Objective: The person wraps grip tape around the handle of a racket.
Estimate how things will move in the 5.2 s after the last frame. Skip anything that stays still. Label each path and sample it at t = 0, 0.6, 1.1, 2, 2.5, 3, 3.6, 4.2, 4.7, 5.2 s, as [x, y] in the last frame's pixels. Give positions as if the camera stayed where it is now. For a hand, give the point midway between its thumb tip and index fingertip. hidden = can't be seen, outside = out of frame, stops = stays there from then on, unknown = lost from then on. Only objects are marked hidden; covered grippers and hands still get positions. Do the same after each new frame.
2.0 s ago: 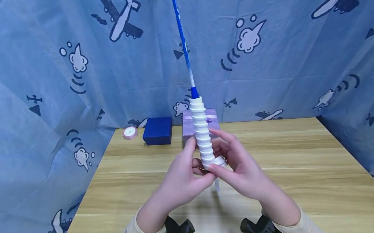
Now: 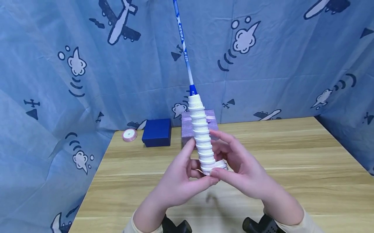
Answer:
blue badminton racket: [193, 93] [195, 92] [190, 97] [191, 95] [193, 98] [191, 96] [183, 99] [182, 99] [185, 98] [181, 98]
white grip tape: [207, 162] [207, 160] [209, 163] [208, 167] [209, 168] [205, 170] [206, 168] [204, 167] [203, 170] [206, 165]
left hand: [220, 159] [217, 155] [207, 142] [209, 145] [209, 146] [207, 145] [207, 145] [204, 142] [204, 142] [206, 139]
right hand: [218, 151] [218, 150] [210, 151] [213, 154] [209, 158] [213, 156] [210, 155] stops

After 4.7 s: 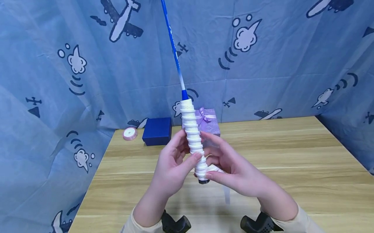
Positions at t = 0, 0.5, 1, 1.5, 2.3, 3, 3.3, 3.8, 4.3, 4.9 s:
blue badminton racket: [185, 97] [181, 97] [183, 95] [184, 93] [177, 95] [180, 94] [177, 92] [174, 92] [177, 92] [178, 92]
white grip tape: [203, 169] [206, 164] [208, 165] [207, 166] [208, 168] [207, 169] [208, 165] [208, 163] [206, 169] [206, 170]

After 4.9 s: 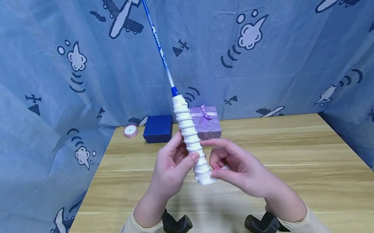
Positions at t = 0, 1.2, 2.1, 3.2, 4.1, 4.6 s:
blue badminton racket: [175, 93] [172, 93] [175, 94] [175, 95] [167, 94] [168, 92]
left hand: [203, 140] [202, 142] [201, 135] [201, 136] [200, 137] [197, 134]
right hand: [214, 159] [215, 159] [210, 161] [219, 169] [217, 165] [216, 162]

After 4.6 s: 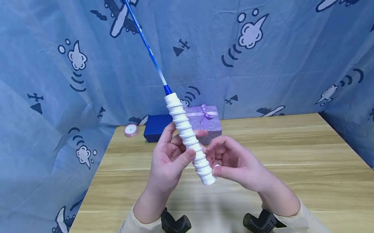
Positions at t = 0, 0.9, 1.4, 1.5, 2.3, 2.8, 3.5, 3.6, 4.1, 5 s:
right hand: [216, 161] [208, 159] [210, 160] [210, 161] [219, 169] [220, 169] [215, 172] stops

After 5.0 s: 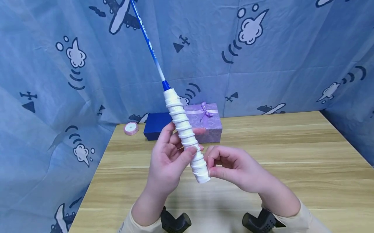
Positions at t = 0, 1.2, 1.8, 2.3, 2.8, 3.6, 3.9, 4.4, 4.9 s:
blue badminton racket: [167, 87] [161, 91] [169, 91] [167, 92] [158, 92] [152, 91] [147, 92] [140, 94] [138, 95]
white grip tape: [200, 171] [203, 171] [202, 177] [203, 177] [203, 167] [199, 165] [199, 162] [198, 159] [197, 157]
left hand: [197, 133] [198, 132] [200, 134] [200, 133] [196, 131] [192, 128] [189, 127] stops
right hand: [215, 171] [218, 172] [219, 176] [220, 172] [222, 154] [215, 159] [214, 161] [209, 161] [206, 169]

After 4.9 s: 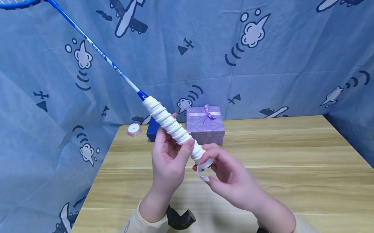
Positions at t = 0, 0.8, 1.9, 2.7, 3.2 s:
blue badminton racket: [144, 96] [142, 98] [145, 100] [166, 108] [171, 123]
white grip tape: [200, 157] [201, 156] [205, 156] [221, 170] [234, 165]
left hand: [190, 128] [190, 128] [194, 129] [212, 141] [220, 149]
right hand: [208, 170] [203, 173] [215, 154] [230, 170] [242, 165]

